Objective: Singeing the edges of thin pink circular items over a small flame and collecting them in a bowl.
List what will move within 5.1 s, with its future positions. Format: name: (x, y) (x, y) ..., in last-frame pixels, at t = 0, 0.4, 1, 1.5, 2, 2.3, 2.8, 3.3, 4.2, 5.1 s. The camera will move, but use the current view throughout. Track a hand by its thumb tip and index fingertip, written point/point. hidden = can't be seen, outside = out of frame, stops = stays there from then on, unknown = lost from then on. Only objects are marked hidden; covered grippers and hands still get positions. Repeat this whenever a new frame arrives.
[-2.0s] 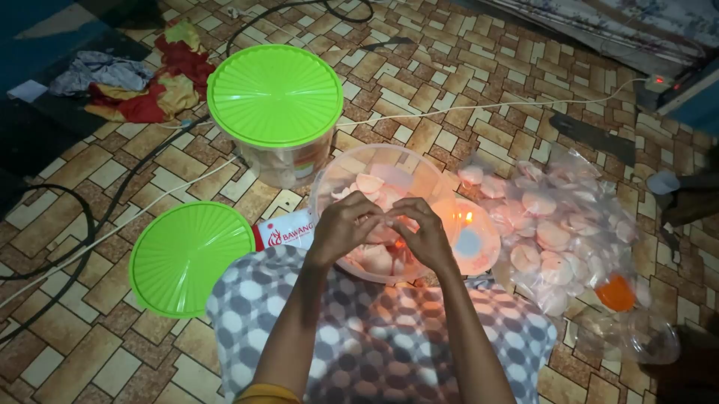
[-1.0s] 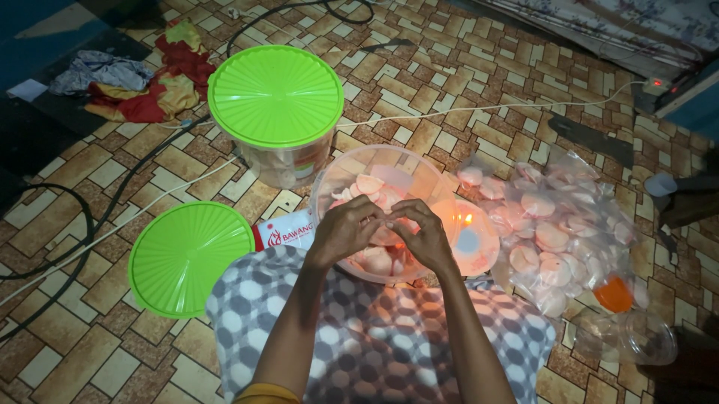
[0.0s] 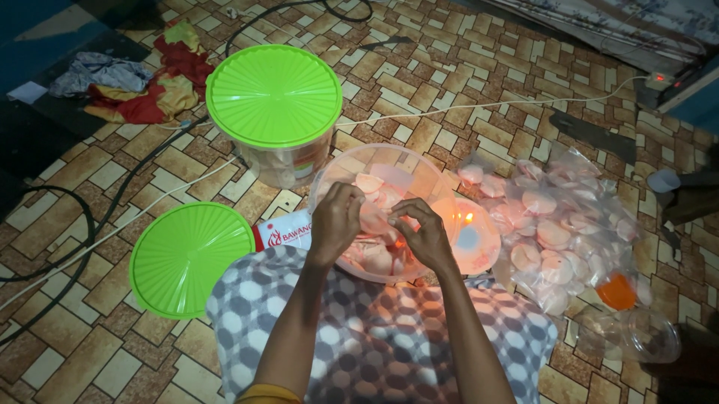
small clear bag of pink crackers: (376, 217) (372, 210) (381, 219) (382, 233) (379, 225) (374, 214) (374, 208) stops
left hand: (362, 199)/(361, 199) (352, 191)/(352, 191) (370, 212)/(372, 208) (380, 223)/(380, 220) (368, 207)/(369, 206) (359, 196)/(360, 194) (354, 192)/(354, 190) stops

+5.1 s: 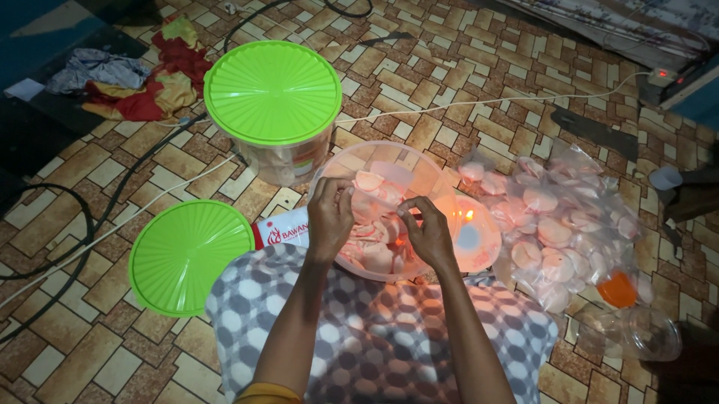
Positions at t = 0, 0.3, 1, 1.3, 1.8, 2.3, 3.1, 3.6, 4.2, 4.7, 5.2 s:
small clear bag of pink crackers: (375, 203) (376, 202) (382, 220) (383, 221) (384, 223) (383, 221) (378, 207) (381, 219) (381, 224) (381, 224) (378, 211)
left hand: (351, 188)/(351, 188) (352, 188)/(352, 187) (372, 212)/(374, 207) (376, 217)/(379, 209) (373, 217)/(375, 213) (373, 215)/(377, 209) (359, 195)/(357, 194) (372, 209)/(372, 208) (374, 218)/(376, 215) (372, 211)/(372, 210) (364, 197)/(358, 197)

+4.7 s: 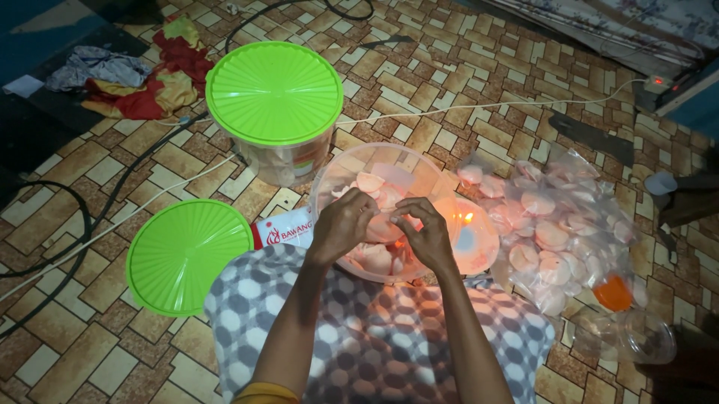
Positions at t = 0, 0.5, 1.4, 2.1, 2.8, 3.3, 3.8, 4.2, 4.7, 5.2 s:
small clear bag of pink crackers: (382, 226) (379, 212) (384, 222) (385, 222) (386, 225) (387, 221) (381, 224) (382, 229) (380, 224) (374, 212)
left hand: (373, 212)/(373, 211) (364, 198)/(359, 198) (376, 216)/(372, 215) (376, 218)/(377, 212) (375, 219)/(374, 219) (375, 219)/(377, 210) (374, 218)/(374, 215) (377, 223)/(380, 216) (368, 204)/(366, 204) (355, 191)/(353, 193)

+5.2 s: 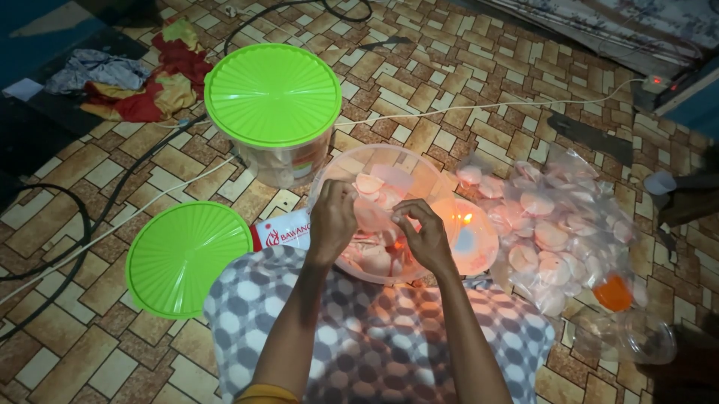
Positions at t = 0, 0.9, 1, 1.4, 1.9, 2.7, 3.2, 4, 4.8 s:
small clear bag of pink crackers: (373, 212) (383, 226) (383, 225) (384, 226) (384, 230) (382, 212) (381, 231) (379, 211) (382, 234)
left hand: (354, 192)/(352, 194) (371, 214)/(370, 214) (373, 215)/(372, 214) (376, 221)/(379, 209) (375, 218)/(377, 216) (363, 199)/(363, 198) (374, 218)/(374, 215) (360, 197)/(359, 196) (373, 223)/(376, 218)
right hand: (394, 218)/(394, 218) (394, 220)/(395, 208) (392, 222)/(393, 216) (395, 219)/(396, 216) (394, 221)/(394, 219) (407, 209)/(405, 209) (392, 224)/(392, 220) (408, 210)/(405, 208) (391, 228)/(392, 223)

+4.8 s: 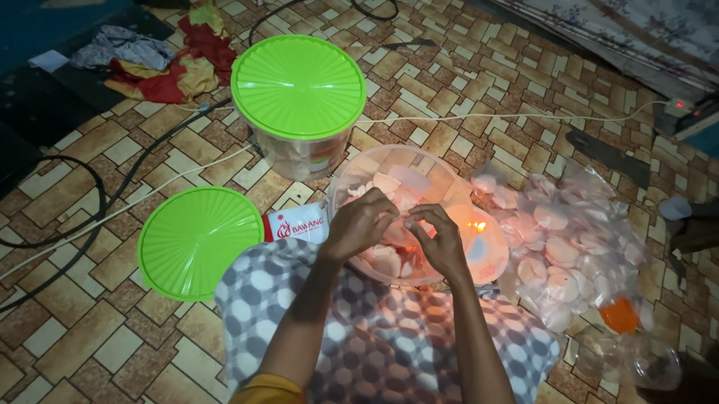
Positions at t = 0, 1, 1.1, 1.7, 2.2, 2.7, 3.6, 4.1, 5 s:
small clear bag of pink crackers: (398, 231) (397, 220) (398, 221) (398, 214) (398, 224) (396, 214) (397, 226) (400, 225) (396, 217)
left hand: (390, 220)/(393, 215) (385, 209)/(388, 205) (386, 208)/(388, 205) (382, 199)/(380, 197) (387, 212)/(390, 209) (382, 201)/(382, 199) (387, 217)/(390, 211) (389, 222)/(389, 218) (381, 204)/(382, 203)
right hand: (407, 226)/(408, 222) (411, 219)/(419, 201) (414, 218)/(414, 213) (423, 211)/(422, 213) (411, 218)/(411, 214) (418, 215)/(418, 214) (410, 218)/(411, 216) stops

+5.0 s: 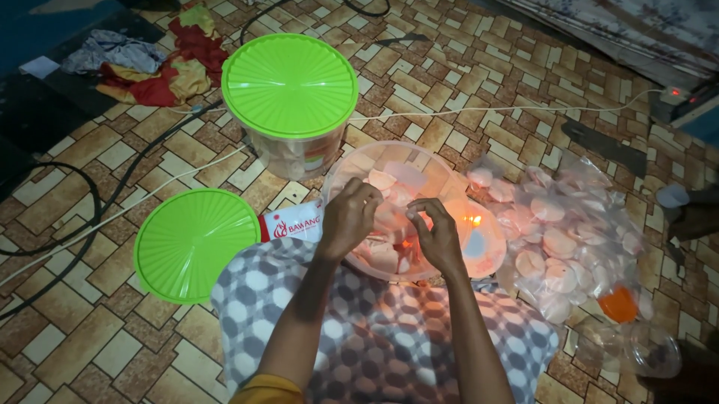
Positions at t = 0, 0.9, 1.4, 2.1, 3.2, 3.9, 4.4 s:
small clear bag of pink crackers: (392, 215) (396, 214) (413, 213) (582, 210) hidden hidden hidden
left hand: (377, 203)/(377, 202) (379, 206)/(380, 201) (374, 190)/(376, 188) (278, 173)/(282, 170) (308, 206)/(312, 212) (306, 207)/(307, 211) (287, 171)/(284, 175)
right hand: (409, 215)/(408, 214) (416, 208)/(421, 199) (443, 209)/(442, 204) (585, 222)/(604, 207) (394, 231)/(396, 229) stops

